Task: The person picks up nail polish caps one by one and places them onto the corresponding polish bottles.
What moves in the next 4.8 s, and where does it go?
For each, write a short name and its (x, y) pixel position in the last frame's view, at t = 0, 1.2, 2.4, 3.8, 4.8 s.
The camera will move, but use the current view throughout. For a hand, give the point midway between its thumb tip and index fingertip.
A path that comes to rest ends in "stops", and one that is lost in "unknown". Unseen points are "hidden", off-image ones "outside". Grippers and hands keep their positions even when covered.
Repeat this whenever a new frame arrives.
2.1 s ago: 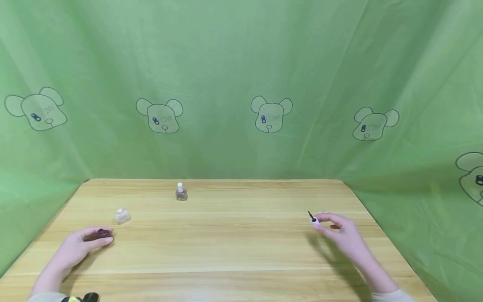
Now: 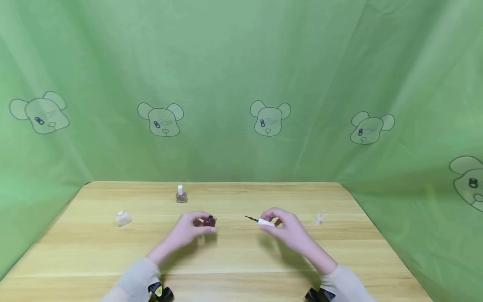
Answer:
dark red nail polish bottle: (209, 222) (231, 236) (235, 244) stops
white cap with dark brush: (265, 222) (257, 222) (250, 235) (244, 230) (244, 231)
left hand: (228, 223) (249, 239) (252, 246) stops
right hand: (271, 222) (263, 222) (257, 235) (257, 223) (257, 222)

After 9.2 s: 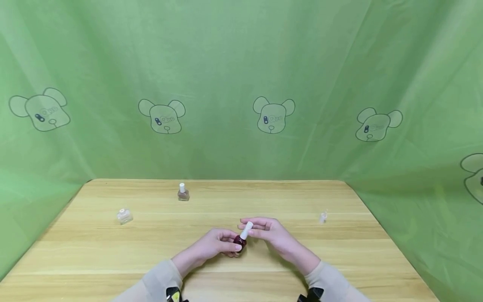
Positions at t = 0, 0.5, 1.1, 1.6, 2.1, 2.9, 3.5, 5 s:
dark red nail polish bottle: (240, 242) (240, 243) (241, 243) (242, 245) (242, 246) (241, 245) (240, 240) (242, 189)
white cap with dark brush: (246, 230) (247, 231) (247, 230) (248, 234) (248, 233) (247, 231) (244, 227) (242, 179)
left hand: (254, 243) (255, 245) (256, 245) (256, 247) (256, 247) (256, 245) (255, 240) (256, 189)
right hand: (256, 225) (258, 229) (256, 224) (259, 230) (262, 226) (257, 228) (261, 221) (343, 196)

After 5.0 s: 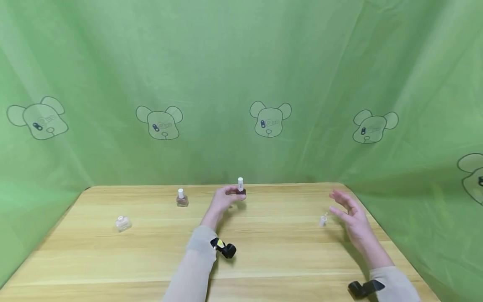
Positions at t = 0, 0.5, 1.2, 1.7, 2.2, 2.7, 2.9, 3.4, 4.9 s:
white cap with pale brush: (323, 221) (323, 221) (323, 221) (323, 221) (323, 222) (322, 220) (318, 218) (310, 217) (288, 229)
left hand: (255, 192) (251, 195) (252, 199) (252, 197) (246, 196) (242, 200) (237, 202) (219, 198) (145, 201)
right hand: (342, 198) (336, 207) (332, 214) (331, 216) (330, 217) (329, 214) (326, 214) (318, 214) (296, 229)

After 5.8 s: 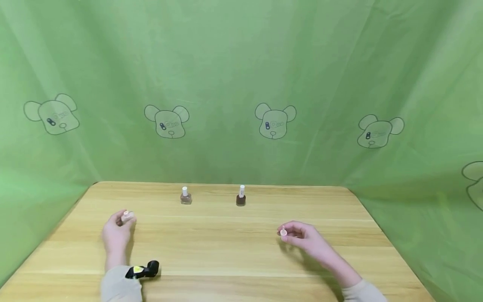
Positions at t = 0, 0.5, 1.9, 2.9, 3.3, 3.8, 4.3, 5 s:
pale pink nail polish bottle: (128, 217) (133, 216) (196, 202) (237, 219) (244, 223) (247, 225) (248, 227) (250, 229)
white cap with pale brush: (283, 232) (276, 221) (272, 213) (269, 217) (267, 218) (265, 220) (263, 223) (262, 227)
left hand: (143, 214) (148, 213) (212, 200) (253, 217) (259, 221) (262, 224) (264, 226) (268, 228)
right hand: (291, 233) (284, 221) (281, 212) (276, 217) (274, 219) (272, 220) (271, 223) (270, 228)

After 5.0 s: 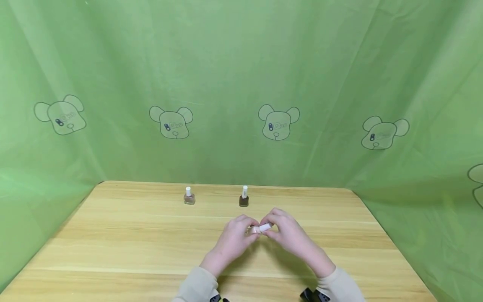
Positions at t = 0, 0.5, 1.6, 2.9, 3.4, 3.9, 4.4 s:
pale pink nail polish bottle: (253, 230) (258, 233) (259, 229) (262, 230) stops
white cap with pale brush: (265, 227) (262, 222) (262, 217) stops
right hand: (273, 228) (272, 215) (272, 210) (272, 213) (275, 217) (273, 211) (275, 211)

